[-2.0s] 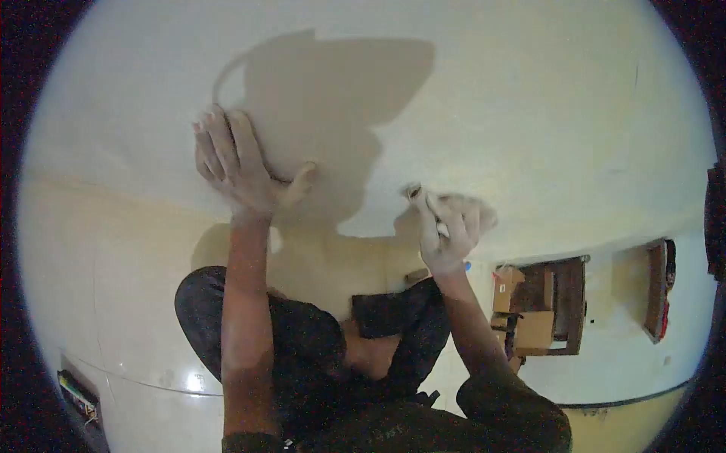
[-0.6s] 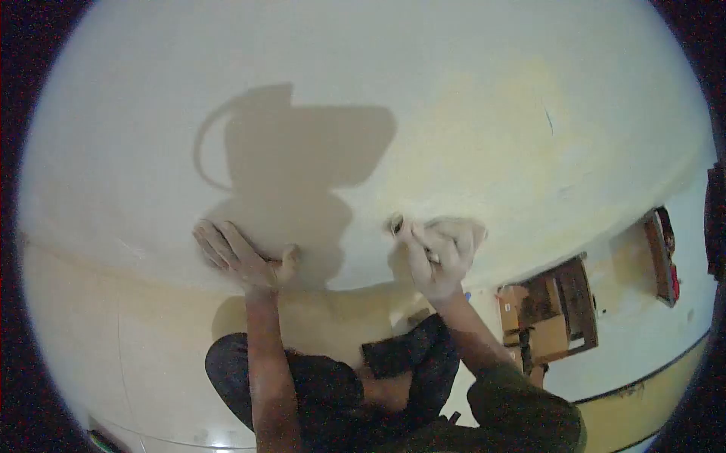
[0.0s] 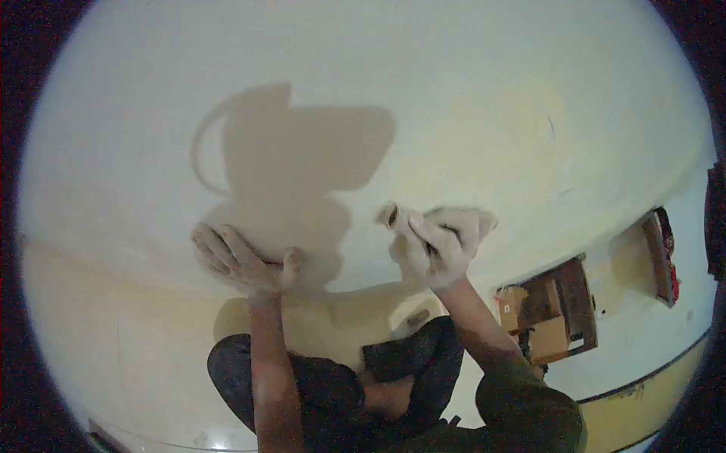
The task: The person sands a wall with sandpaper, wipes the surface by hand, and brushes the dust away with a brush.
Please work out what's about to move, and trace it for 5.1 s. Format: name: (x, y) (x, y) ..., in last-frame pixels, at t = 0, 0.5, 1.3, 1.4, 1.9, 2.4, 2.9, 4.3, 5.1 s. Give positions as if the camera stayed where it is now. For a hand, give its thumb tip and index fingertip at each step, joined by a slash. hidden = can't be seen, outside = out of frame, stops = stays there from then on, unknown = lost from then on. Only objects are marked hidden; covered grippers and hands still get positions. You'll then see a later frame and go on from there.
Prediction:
folded sandpaper: (395, 216) (410, 210) (497, 151) (459, 190) (343, 342) (385, 325) (390, 314) (355, 329) (364, 331)
left hand: (294, 246)/(219, 223) (286, 247)/(209, 224) (288, 258)/(213, 237) (288, 255)/(211, 234) (285, 252)/(207, 231) (540, 66)/outside (535, 348)/(538, 329) (564, 231)/(608, 215) (533, 233)/(570, 212)
right hand: (409, 227)/(414, 219) (403, 213)/(414, 216) (488, 175)/(510, 172) (457, 201)/(477, 200) (357, 349)/(345, 341) (394, 324)/(386, 322) (394, 322)/(393, 314) (363, 340)/(362, 328) (374, 334)/(369, 331)

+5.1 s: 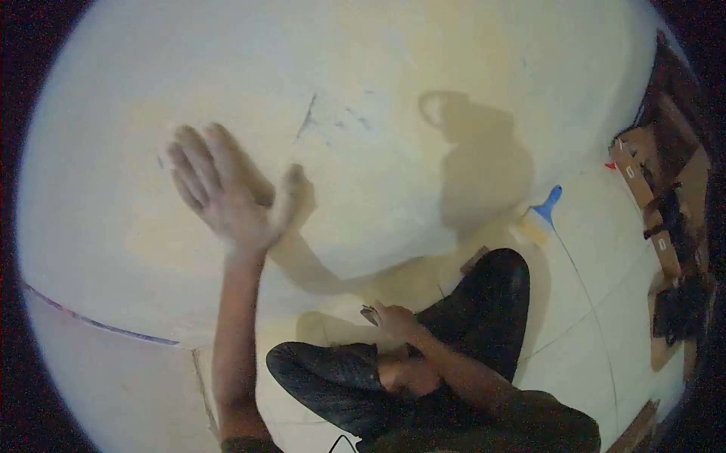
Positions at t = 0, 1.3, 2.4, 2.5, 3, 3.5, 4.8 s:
blue-handled paintbrush: (542, 212) (542, 212) (532, 210) (535, 210) (558, 221) (488, 217) (375, 290)
left hand: (287, 167)/(215, 123) (347, 276)/(349, 267) (323, 299)/(320, 298) (322, 300)/(320, 300) (321, 301)/(318, 302) (324, 302)/(321, 296) (369, 324)/(369, 311)
right hand: (369, 318)/(379, 313) (362, 315)/(365, 306) (543, 213)/(526, 199) (545, 218)/(527, 200) (563, 233)/(569, 217) (491, 226)/(495, 225) (385, 284)/(379, 281)

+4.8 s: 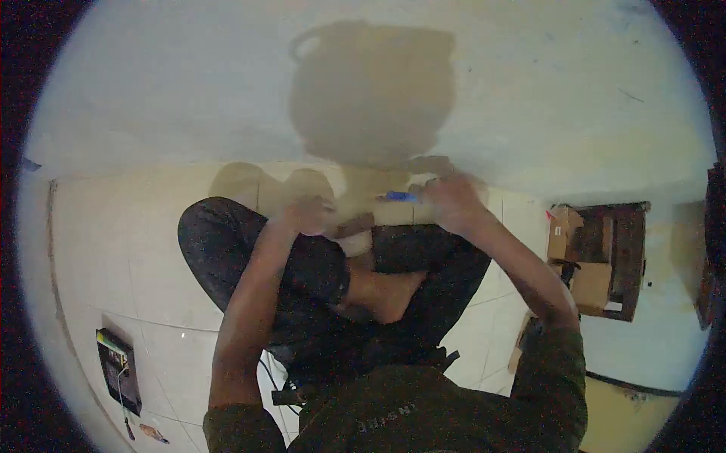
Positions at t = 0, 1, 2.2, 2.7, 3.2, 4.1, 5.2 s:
blue-handled paintbrush: (397, 197) (324, 193) (404, 185) (536, 241) (513, 266) (542, 231) (621, 263)
left hand: (329, 226)/(331, 209) (321, 226)/(323, 216) (323, 221)/(320, 207) (340, 210)/(357, 193) (347, 201)/(366, 182) (333, 204)/(355, 183) (344, 184)/(343, 171)
right hand: (428, 201)/(418, 192) (383, 189)/(377, 183) (443, 199)/(435, 181) (525, 257)/(527, 252) (494, 278)/(493, 276) (522, 225)/(527, 218) (353, 229)/(353, 212)

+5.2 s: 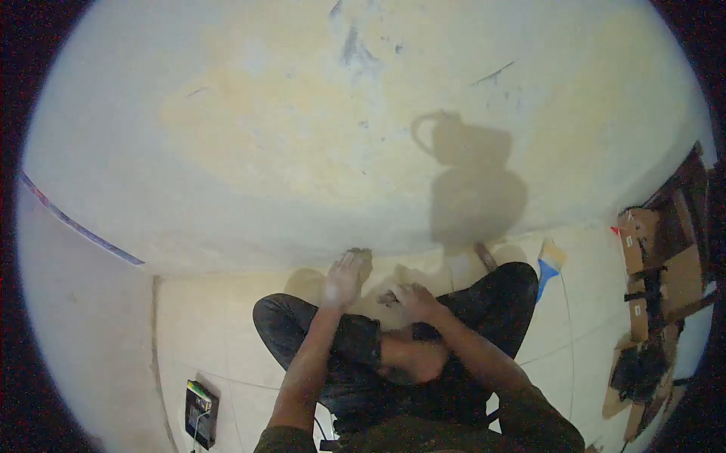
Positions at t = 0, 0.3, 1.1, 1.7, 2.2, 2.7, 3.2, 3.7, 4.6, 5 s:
folded sandpaper: (389, 299) (389, 288) (449, 248) (498, 29) outside outside outside outside outside outside
left hand: (363, 269)/(361, 259) (362, 269)/(358, 260) (289, 247)/(254, 253) (314, 244)/(276, 248) (319, 241)/(278, 248) (307, 243)/(280, 246) (308, 243)/(275, 251) (305, 238)/(268, 247) (306, 241)/(276, 246) (308, 241)/(283, 242)
right hand: (392, 304)/(391, 291) (392, 296)/(389, 284) (439, 248)/(450, 238) (490, 33)/(505, 25) outside (450, 2)/outside outside outside outside outside

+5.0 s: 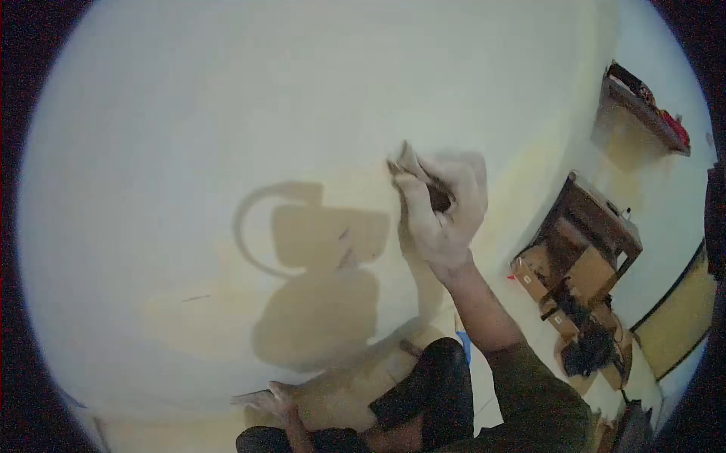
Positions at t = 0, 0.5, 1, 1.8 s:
folded sandpaper: (408, 163) (400, 176) (395, 213) (403, 153)
right hand: (394, 183)/(416, 170) (388, 189)/(405, 182) (378, 220)/(399, 213) (396, 172)/(415, 165)

